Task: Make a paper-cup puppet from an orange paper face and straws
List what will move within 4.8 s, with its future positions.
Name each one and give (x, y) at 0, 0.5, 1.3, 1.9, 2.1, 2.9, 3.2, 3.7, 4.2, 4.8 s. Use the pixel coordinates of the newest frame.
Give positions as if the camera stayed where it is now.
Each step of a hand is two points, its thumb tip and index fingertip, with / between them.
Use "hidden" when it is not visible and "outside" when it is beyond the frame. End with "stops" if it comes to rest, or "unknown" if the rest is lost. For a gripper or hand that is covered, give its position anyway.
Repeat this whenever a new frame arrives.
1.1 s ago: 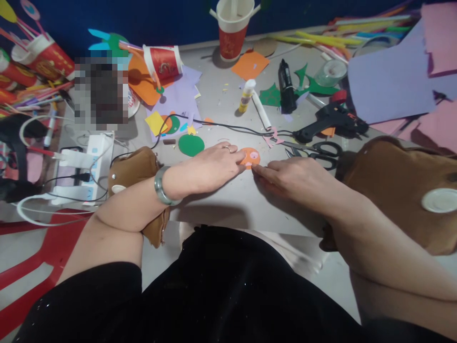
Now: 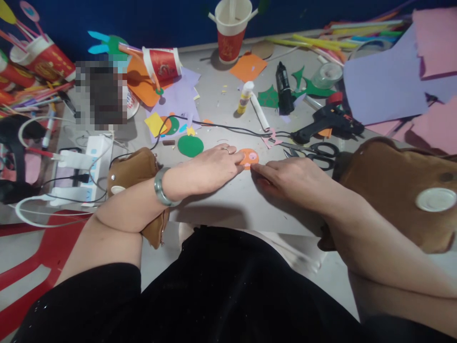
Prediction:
black gel pen: hidden hidden hidden hidden hidden hidden hidden hidden outside (328, 203)
left hand: (237, 166)/(240, 170) (240, 166)/(244, 169) (227, 171)/(237, 172) (224, 169)/(234, 171) (221, 170)/(231, 174) (223, 171)/(231, 173) (222, 172)/(231, 173) (223, 172)/(233, 173) (232, 158)/(237, 162) (279, 192)/(256, 194)
right hand: (262, 174)/(258, 174) (260, 175)/(255, 172) (264, 155)/(260, 157) (398, 20)/(393, 24) (329, 133)/(328, 134) (335, 130)/(357, 124) (333, 121)/(341, 110) (401, 123)/(424, 139) outside (299, 192)/(313, 197)

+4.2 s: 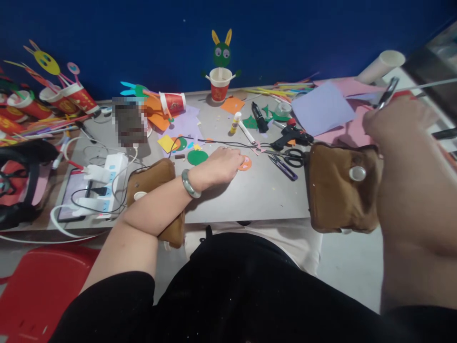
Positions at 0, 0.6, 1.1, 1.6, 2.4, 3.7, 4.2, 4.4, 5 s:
black gel pen: (386, 95) (306, 177) (326, 204) (335, 200) (281, 167) (276, 178) stops
left hand: (233, 164)/(236, 168) (275, 177)/(258, 185) (302, 212)/(272, 213) (250, 198)/(251, 204) (230, 180)/(239, 173) (226, 174)/(238, 175) (228, 174)/(237, 178) (228, 174)/(238, 176) (228, 174)/(238, 174)
right hand: (372, 109)/(393, 108) (288, 173)/(297, 177) (288, 202)/(285, 201) (287, 177)/(280, 169) (270, 165)/(264, 154) (254, 173)/(255, 173) stops

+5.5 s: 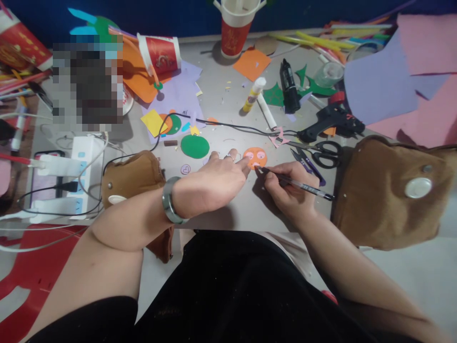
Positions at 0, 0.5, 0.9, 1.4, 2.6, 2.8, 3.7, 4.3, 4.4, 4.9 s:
black gel pen: (295, 184) (295, 183) (296, 183) (298, 183) (299, 183) (298, 182) (327, 180) (340, 165) (340, 166) (315, 170)
left hand: (231, 173)/(243, 171) (231, 172)/(243, 172) (230, 173)/(244, 173) (231, 174)/(243, 172) (232, 174)/(242, 174) (231, 174)/(242, 174) (231, 171)/(240, 173) (237, 185)/(236, 192) (239, 188)/(239, 190) (232, 183)/(245, 171)
right hand: (266, 173)/(266, 175) (266, 172)/(268, 175) (266, 172)/(268, 176) (268, 172)/(270, 175) (269, 172)/(271, 175) (269, 172)/(271, 176) (288, 162)/(296, 168) (305, 157)/(314, 159) (305, 157)/(313, 159) (282, 164)/(291, 164)

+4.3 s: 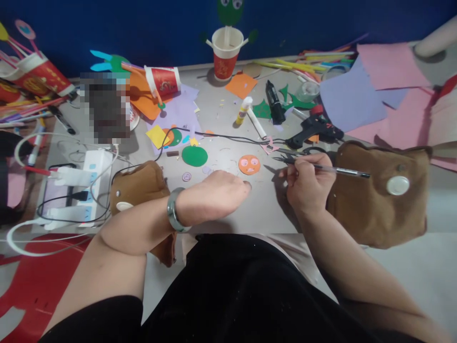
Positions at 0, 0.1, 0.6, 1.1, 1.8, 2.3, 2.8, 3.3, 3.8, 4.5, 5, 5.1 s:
black gel pen: (323, 168) (323, 168) (302, 173) (290, 184) (285, 187) stops
left hand: (234, 189)/(234, 196) (236, 192)/(237, 195) (229, 187)/(241, 177) (232, 185)/(238, 180) stops
right hand: (293, 162)/(301, 163) (292, 162)/(300, 163) (274, 169)/(282, 169) (264, 175)/(268, 178) (261, 179)/(264, 182) stops

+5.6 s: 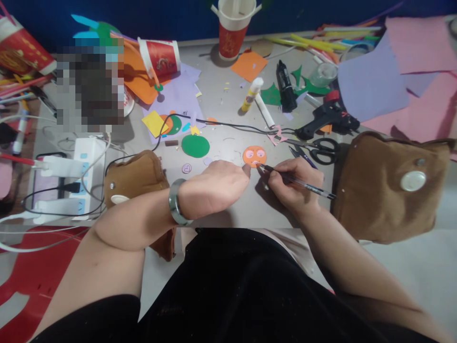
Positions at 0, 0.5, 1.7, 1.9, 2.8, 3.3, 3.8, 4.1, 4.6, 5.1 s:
black gel pen: (296, 181) (297, 181) (333, 164) (331, 164) (310, 168) (304, 169) (299, 175) (302, 180) (384, 198) hidden
left hand: (234, 179)/(240, 174) (234, 178)/(240, 175) (242, 165)/(242, 167) (235, 157)/(236, 161) (239, 160)/(238, 165) (245, 163)/(253, 159) (263, 177)/(272, 170) (268, 182)/(273, 180) (241, 182)/(250, 167) (236, 170)/(236, 170)
right hand: (270, 172)/(275, 175) (270, 172)/(275, 174) (301, 154)/(311, 154) (300, 154)/(308, 153) (286, 164)/(293, 164) (289, 169)/(292, 167) (283, 178)/(279, 174) (280, 184)/(278, 179) (329, 170)/(327, 167) (365, 117)/(361, 100)

